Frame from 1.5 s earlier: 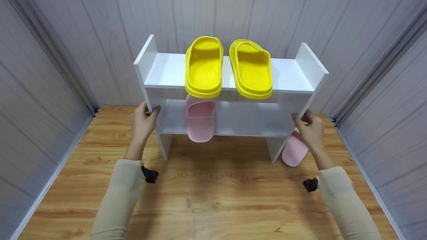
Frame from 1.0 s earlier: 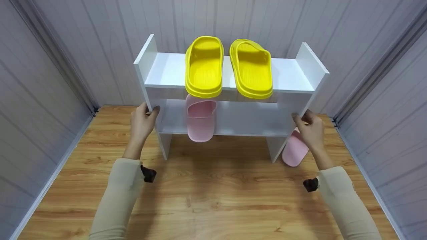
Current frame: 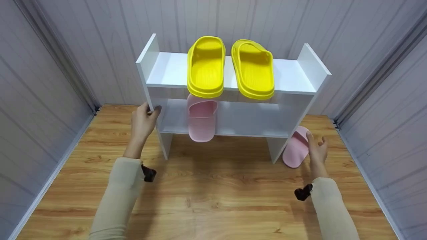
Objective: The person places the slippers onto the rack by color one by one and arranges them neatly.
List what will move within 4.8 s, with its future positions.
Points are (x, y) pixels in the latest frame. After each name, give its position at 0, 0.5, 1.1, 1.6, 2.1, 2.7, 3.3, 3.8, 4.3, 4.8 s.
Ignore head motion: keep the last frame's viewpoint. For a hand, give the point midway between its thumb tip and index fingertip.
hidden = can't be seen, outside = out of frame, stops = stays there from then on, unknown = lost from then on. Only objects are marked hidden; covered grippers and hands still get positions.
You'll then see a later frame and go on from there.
pink slipper: (298, 147) (298, 147) (298, 146) (298, 145) (298, 145) (303, 145) (306, 146) (307, 146) (309, 147) (310, 152)

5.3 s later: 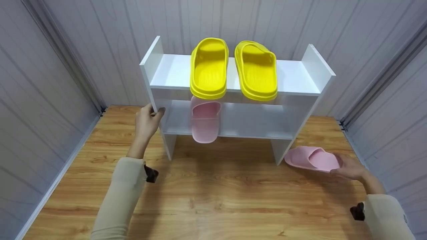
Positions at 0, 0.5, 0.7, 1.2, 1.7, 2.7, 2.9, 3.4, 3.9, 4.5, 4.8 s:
pink slipper: (314, 159) (309, 169) (302, 172) (279, 172) (262, 165) (255, 136) (255, 133) (254, 128) (252, 126) (257, 130) (258, 131)
right hand: (329, 162) (325, 168) (320, 170) (296, 172) (277, 169) (265, 146) (265, 143) (261, 139) (259, 139) (273, 146) (277, 147)

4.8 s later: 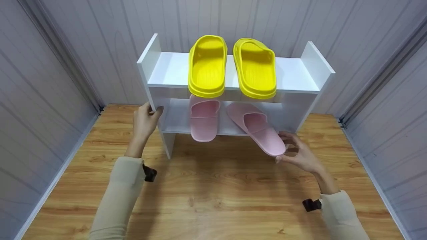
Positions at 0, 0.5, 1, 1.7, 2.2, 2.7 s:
pink slipper: (257, 129) (254, 128) (250, 125) (244, 120) stops
right hand: (276, 145) (272, 145) (262, 144) (251, 141) stops

